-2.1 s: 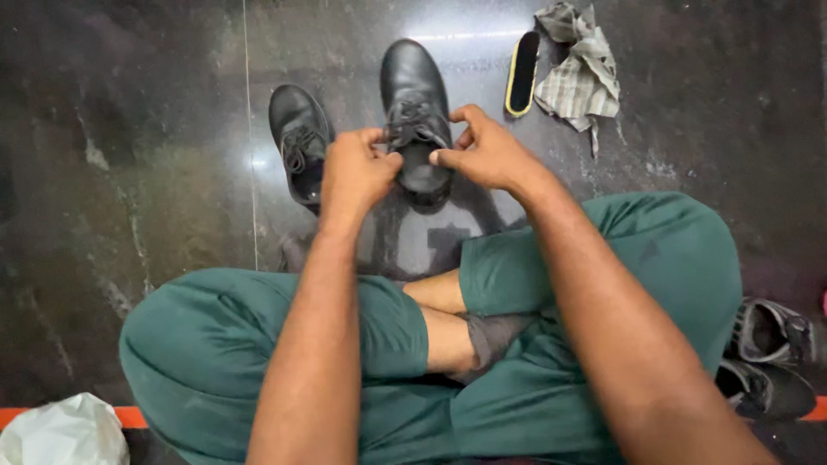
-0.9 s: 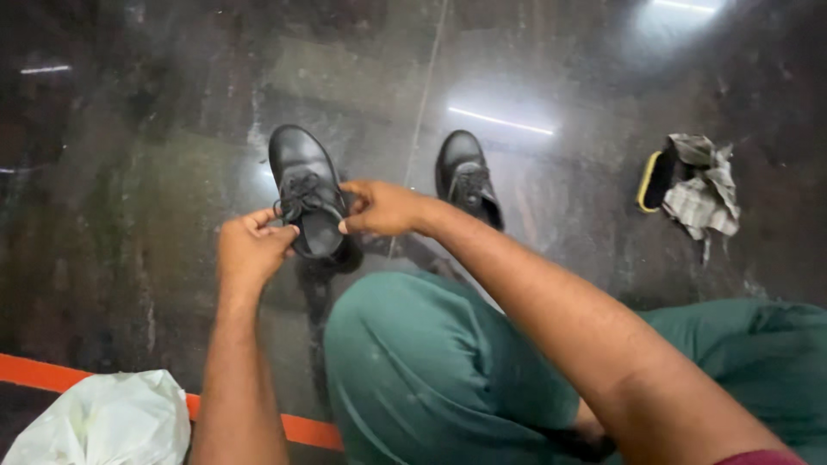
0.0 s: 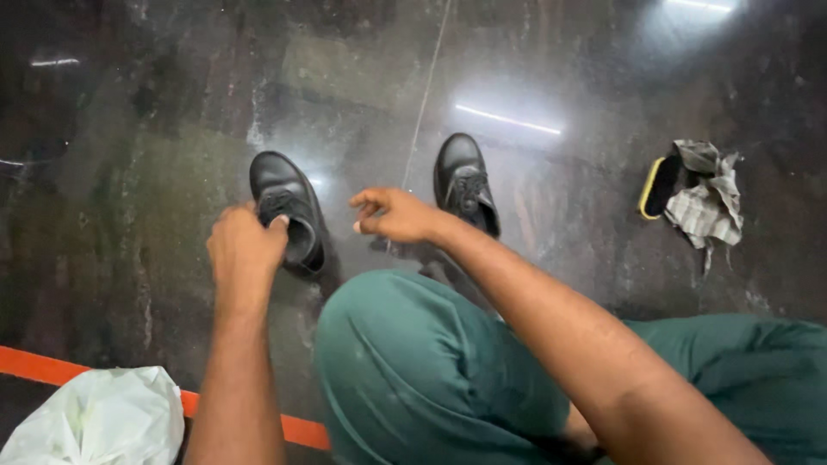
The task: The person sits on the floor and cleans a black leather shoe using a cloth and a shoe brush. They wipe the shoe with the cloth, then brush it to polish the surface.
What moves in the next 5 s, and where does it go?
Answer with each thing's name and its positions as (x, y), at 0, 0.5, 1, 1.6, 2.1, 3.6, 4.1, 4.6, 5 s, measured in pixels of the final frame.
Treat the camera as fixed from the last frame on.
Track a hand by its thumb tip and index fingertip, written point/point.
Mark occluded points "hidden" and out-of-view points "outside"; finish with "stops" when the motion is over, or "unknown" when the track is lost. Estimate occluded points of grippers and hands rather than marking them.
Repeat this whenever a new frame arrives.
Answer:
black leather shoe: (287, 209) (169, 245) stops
black leather shoe: (467, 186) (405, 188) (424, 175) (424, 186) (426, 189) (429, 212) stops
grey checked cloth: (706, 196) (706, 196) (706, 196) (562, 107) (553, 111) (559, 111) (498, 133) (499, 146) (479, 139)
left hand: (283, 217)/(258, 212) (369, 192)/(363, 180) (421, 204)/(410, 180) (415, 206)/(411, 174) (410, 204)/(416, 179) (422, 143)/(429, 156) (406, 138)/(420, 137) (435, 168)/(439, 170) (421, 153)/(426, 151)
right hand: (360, 228)/(353, 203) (428, 196)/(418, 167) (448, 204)/(442, 166) (558, 141)/(587, 104) (555, 149)/(580, 125) (461, 168)/(475, 182) (492, 135)/(509, 157) (509, 120)/(513, 112) (503, 164)/(499, 161)

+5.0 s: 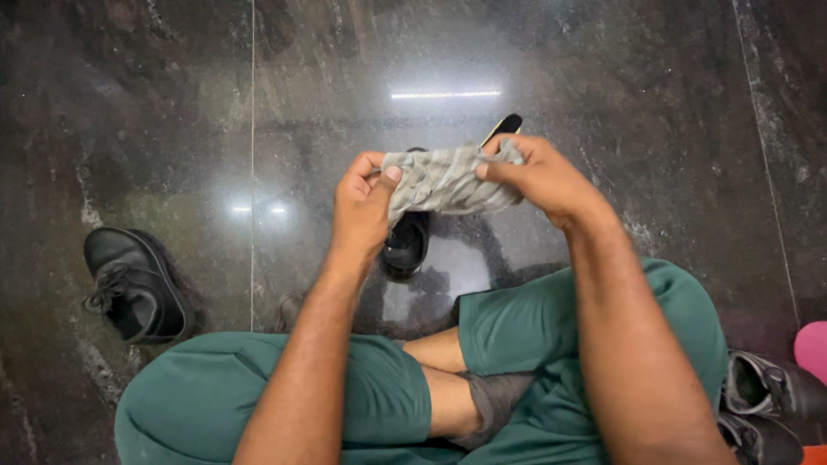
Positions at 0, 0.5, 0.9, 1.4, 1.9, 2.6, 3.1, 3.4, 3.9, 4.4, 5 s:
black leather shoe: (407, 230) (407, 230) (407, 230) (408, 210) (407, 226) (417, 217) (417, 217) (417, 220) (418, 209) stops
grey checked cloth: (447, 180) (444, 200) (456, 190) (461, 177) (472, 189) (505, 198) (491, 194) (467, 181) (482, 172) (464, 170) (465, 157)
left hand: (396, 168)/(401, 165) (425, 181)/(428, 171) (424, 184)/(421, 183) (401, 225)/(384, 198) (392, 231)/(399, 207) (391, 225)/(406, 210) (399, 229)/(404, 218) (425, 235)/(405, 223) (423, 239)/(405, 211) stops
right hand: (481, 174)/(477, 171) (449, 187)/(436, 163) (458, 169)/(449, 162) (465, 161)/(459, 149) (428, 202)/(406, 179) (450, 174)/(447, 153) (429, 185)/(415, 167) (420, 205)/(399, 188) (429, 188)/(413, 172) (421, 197)/(406, 180) (429, 184)/(414, 175)

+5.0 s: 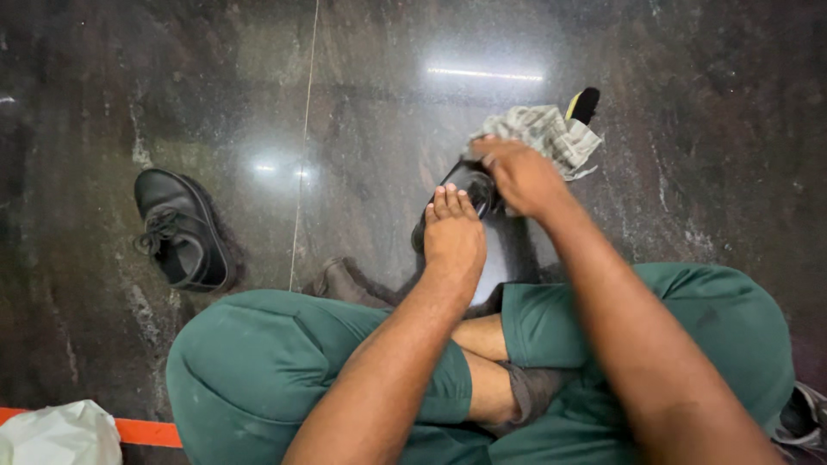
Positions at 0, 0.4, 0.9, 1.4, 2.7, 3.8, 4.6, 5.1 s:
grey checked cloth: (540, 139) (543, 138) (544, 137) (531, 146) (555, 150) (515, 149) (512, 156) (518, 150)
left hand: (469, 222)/(457, 189) (467, 221)/(457, 189) (467, 217)/(459, 190) (466, 216)/(456, 190) (458, 218)/(470, 189) (460, 212)/(469, 192) (448, 203)/(456, 183) (449, 203)/(455, 185)
right hand: (488, 165)/(472, 153) (487, 165)/(473, 154) (494, 169)/(478, 154) (486, 181)/(469, 164) (512, 169)/(495, 144) (498, 176)/(491, 164) (501, 166)/(496, 155) (499, 166)/(495, 153)

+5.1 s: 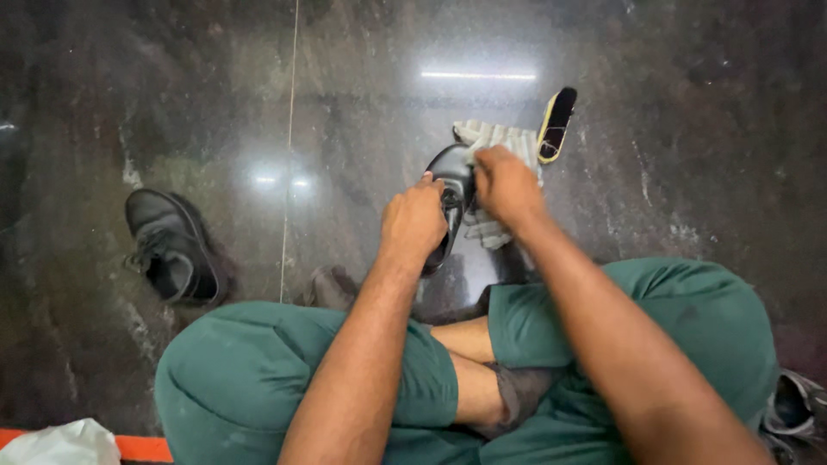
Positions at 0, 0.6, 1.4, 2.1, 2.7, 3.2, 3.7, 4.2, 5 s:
grey checked cloth: (498, 150) (496, 163) (493, 170) (495, 155) (498, 162) (497, 168) (506, 178) (486, 187) (486, 189)
left hand: (432, 207)/(438, 188) (454, 209)/(433, 181) (451, 207)/(430, 171) (437, 196)/(435, 187) (443, 195)/(434, 182) (435, 197)/(431, 172) (431, 195)/(429, 170) (435, 197)/(431, 171) (439, 195)/(432, 169)
right hand: (480, 167)/(475, 155) (473, 195)/(471, 182) (474, 161)/(479, 154) (472, 170)/(467, 154) (472, 173)/(475, 158) (470, 167)/(468, 151) (472, 185)/(459, 173) (482, 150)/(475, 142) (476, 165)/(473, 158)

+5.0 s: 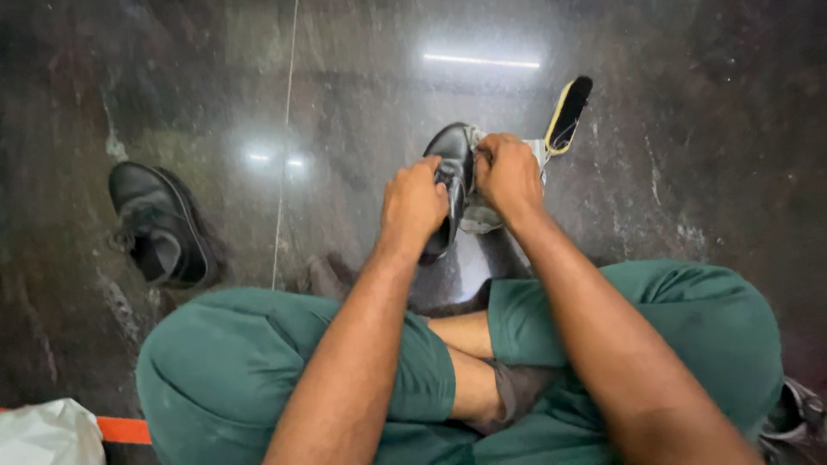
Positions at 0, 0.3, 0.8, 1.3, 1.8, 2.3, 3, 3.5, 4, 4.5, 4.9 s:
black leather shoe: (448, 181) (447, 179) (448, 175) (451, 174) (442, 170) (438, 161) (438, 156) (435, 157) (431, 157) (438, 162) (438, 157)
grey checked cloth: (491, 181) (511, 158) (504, 163) (498, 163) (497, 179) (494, 176) (478, 188) (473, 179) (472, 172) (469, 177) (463, 200)
left hand: (442, 185)/(437, 157) (444, 185)/(439, 164) (441, 178)/(436, 154) (456, 199)/(439, 165) (437, 183)/(426, 142) (430, 178)/(417, 139) (449, 172)/(439, 157) (451, 173)/(428, 162) (454, 190)/(427, 185) (441, 179)/(424, 173) (421, 167)/(407, 168)
right hand: (482, 155)/(480, 148) (462, 151)/(454, 142) (475, 159)/(476, 148) (480, 148)/(482, 134) (459, 183)/(459, 171) (453, 200)/(456, 175) (482, 158)/(472, 155) (476, 152)/(468, 141) (474, 147)/(472, 131) (468, 154)/(470, 126) (450, 176)/(449, 164)

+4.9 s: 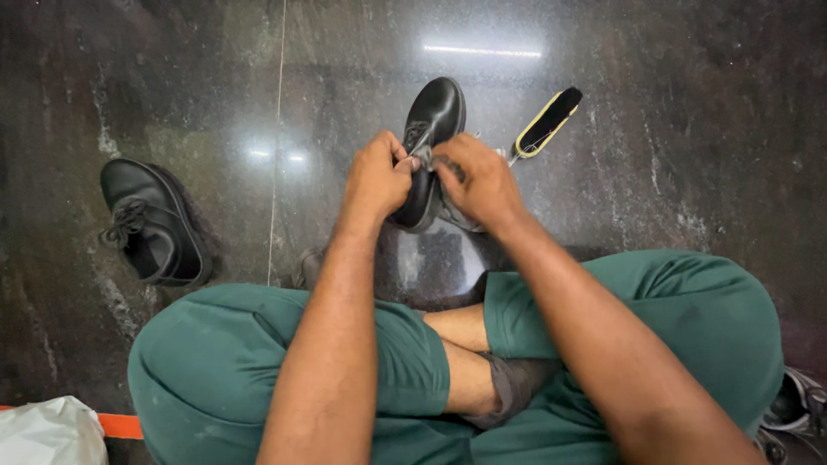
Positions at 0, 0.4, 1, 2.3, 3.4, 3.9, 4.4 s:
grey checked cloth: (455, 191) (462, 173) (472, 165) (463, 167) (465, 119) (447, 137) (432, 139)
right hand: (442, 167)/(440, 155) (458, 130)/(456, 119) (471, 111)/(471, 101) (479, 182)/(466, 121) (484, 142)/(475, 95) (460, 161)/(448, 128) (461, 174)/(432, 142)

